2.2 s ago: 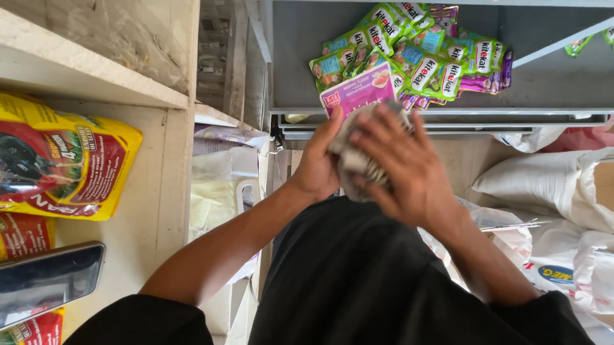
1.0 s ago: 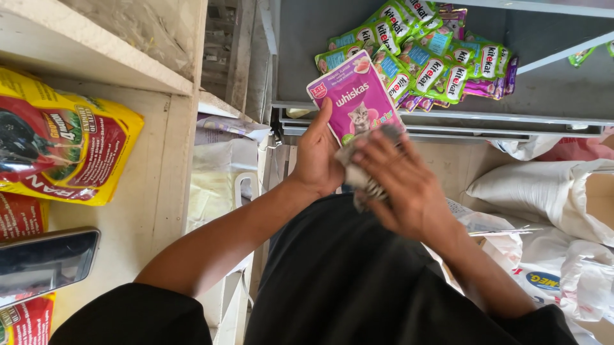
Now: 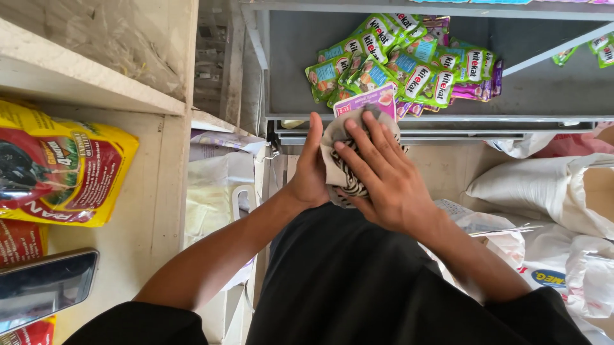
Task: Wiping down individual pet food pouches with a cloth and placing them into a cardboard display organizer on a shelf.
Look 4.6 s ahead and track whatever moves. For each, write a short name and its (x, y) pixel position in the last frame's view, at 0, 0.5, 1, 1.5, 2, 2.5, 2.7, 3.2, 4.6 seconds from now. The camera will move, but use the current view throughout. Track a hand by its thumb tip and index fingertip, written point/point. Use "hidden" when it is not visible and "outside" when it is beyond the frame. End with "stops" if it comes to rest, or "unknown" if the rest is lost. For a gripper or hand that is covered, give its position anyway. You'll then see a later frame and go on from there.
purple Whiskas pouch: (369, 117) (369, 115) (371, 120) (365, 128) (364, 130) (372, 121) (370, 126) (370, 124) (373, 130)
grey striped cloth: (357, 155) (361, 150) (407, 131) (434, 137) (369, 145) (361, 162) (364, 153) (372, 148) (378, 145)
left hand: (311, 116)/(373, 116) (307, 119)/(369, 112) (317, 116)/(324, 88) (327, 112)/(374, 103) (313, 121)/(372, 113) (318, 124)/(374, 129) (315, 122)/(373, 118) (329, 129)/(373, 122) (327, 123)/(386, 116)
right hand: (347, 190)/(340, 144) (348, 179)/(351, 128) (389, 131)/(393, 127) (428, 166)/(448, 139) (354, 166)/(357, 123) (342, 196)/(339, 149) (356, 161)/(368, 112) (360, 161)/(377, 121) (369, 159)/(379, 113)

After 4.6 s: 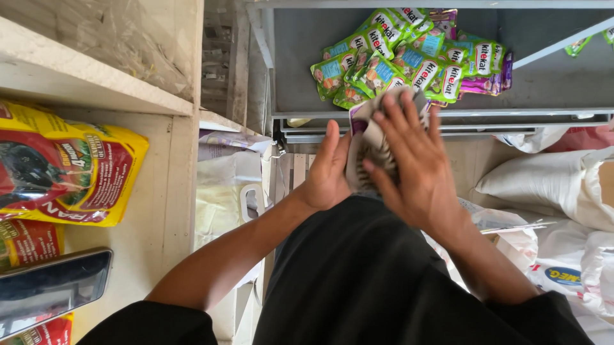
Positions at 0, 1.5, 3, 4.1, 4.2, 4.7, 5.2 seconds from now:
purple Whiskas pouch: (374, 129) (459, 139) (585, 267) (594, 254) (598, 251) (560, 234) (556, 209)
grey striped cloth: (380, 146) (471, 162) (587, 286) (564, 276) (543, 271) (528, 269) (533, 255)
left hand: (328, 124)/(387, 115) (399, 108)/(461, 133) (560, 237)/(575, 270) (587, 234)/(594, 265) (594, 227)/(602, 262) (556, 204)/(572, 236) (552, 181)/(571, 212)
right hand: (371, 159)/(380, 113) (441, 181)/(474, 136) (550, 281)/(611, 277) (532, 271)/(589, 270) (503, 272)/(547, 256) (496, 268)/(542, 257) (499, 259)/(537, 243)

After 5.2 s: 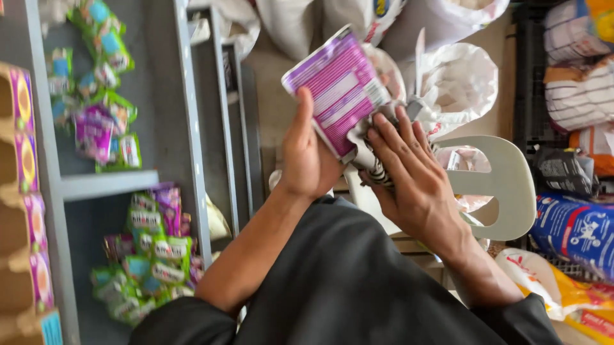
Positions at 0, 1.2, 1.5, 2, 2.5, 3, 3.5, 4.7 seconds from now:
purple Whiskas pouch: (338, 94) (416, 163) (435, 165) (433, 171) (415, 184) (414, 170) (398, 174) (392, 177)
grey striped cloth: (382, 144) (404, 192) (419, 212) (443, 219) (429, 217) (394, 215) (388, 230) (383, 218)
left hand: (296, 88)/(354, 69) (337, 161)/(408, 180) (340, 159)/(434, 167) (335, 164)/(440, 174) (333, 177)/(425, 170) (317, 176)/(391, 168) (307, 193)/(396, 181) (317, 186)/(391, 178)
right hand: (368, 179)/(368, 136) (382, 207)/(408, 160) (388, 229)/(419, 187) (419, 225)/(460, 182) (394, 226)/(416, 184) (376, 238)/(371, 205) (365, 256)/(377, 209) (369, 252)/(366, 209)

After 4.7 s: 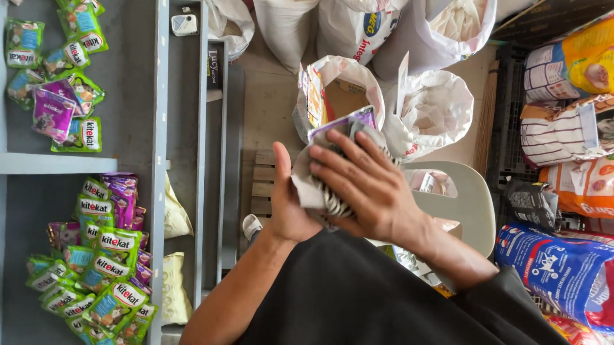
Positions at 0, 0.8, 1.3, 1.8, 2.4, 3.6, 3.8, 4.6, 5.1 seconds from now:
purple Whiskas pouch: (345, 136) (327, 150) (266, 168) (231, 176) (79, 262) hidden hidden (202, 144) (173, 190)
grey striped cloth: (336, 172) (337, 179) (279, 201) (286, 162) (118, 304) (238, 141) (250, 104) (231, 176) (218, 143)
left hand: (271, 146)/(344, 139) (248, 166)/(333, 142) (195, 190)/(279, 167) (174, 224)/(166, 158) (53, 310)/(68, 248) (176, 157)/(215, 106) (182, 141)/(225, 60) (182, 187)/(198, 119) (134, 255)/(133, 192)
right hand: (323, 209)/(319, 162) (328, 199)/(329, 154) (268, 217)/(244, 169) (263, 178)/(261, 165) (164, 325)/(91, 329) (253, 162)/(196, 146) (266, 137)/(214, 96) (231, 194)/(151, 166) (197, 150)/(191, 141)

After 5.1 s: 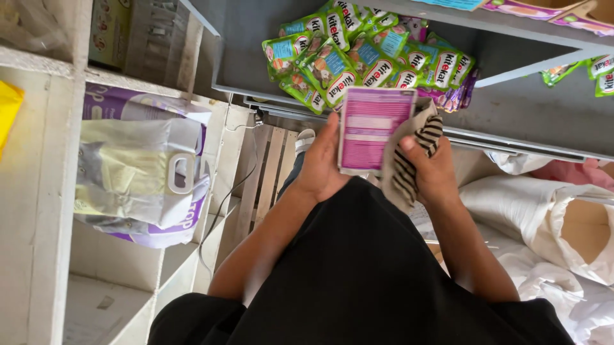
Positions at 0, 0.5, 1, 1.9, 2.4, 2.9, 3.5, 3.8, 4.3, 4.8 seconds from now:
purple Whiskas pouch: (374, 130) (371, 113) (367, 89) outside outside outside outside outside outside outside
grey striped cloth: (413, 153) (330, 111) (357, 125) outside outside (574, 72) (586, 87) (579, 84) (566, 86) (577, 84)
left hand: (336, 118)/(368, 104) (293, 107)/(341, 100) (292, 99)/(367, 98) outside outside outside outside outside outside (581, 4)/outside
right hand: (408, 141)/(404, 133) (301, 141)/(316, 87) (327, 137)/(383, 58) (597, 138)/outside (583, 86)/outside (549, 80)/(587, 49) (563, 91)/(601, 62) (555, 90)/(592, 60) (544, 90)/(586, 58) (556, 90)/(599, 55)

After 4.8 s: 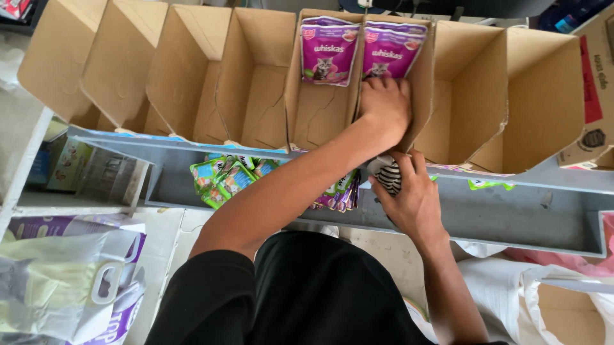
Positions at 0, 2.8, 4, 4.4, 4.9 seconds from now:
grey striped cloth: (386, 174) hidden (441, 244) (386, 231) (295, 223)
green Kitekat pouch: hidden hidden hidden (260, 182) (228, 201)
left hand: (398, 112)/(396, 84) outside unknown
right hand: (373, 180)/(393, 153) (480, 314)/(464, 307) (462, 217)/(441, 213) (403, 202)/(379, 204) (317, 211)/(293, 191)

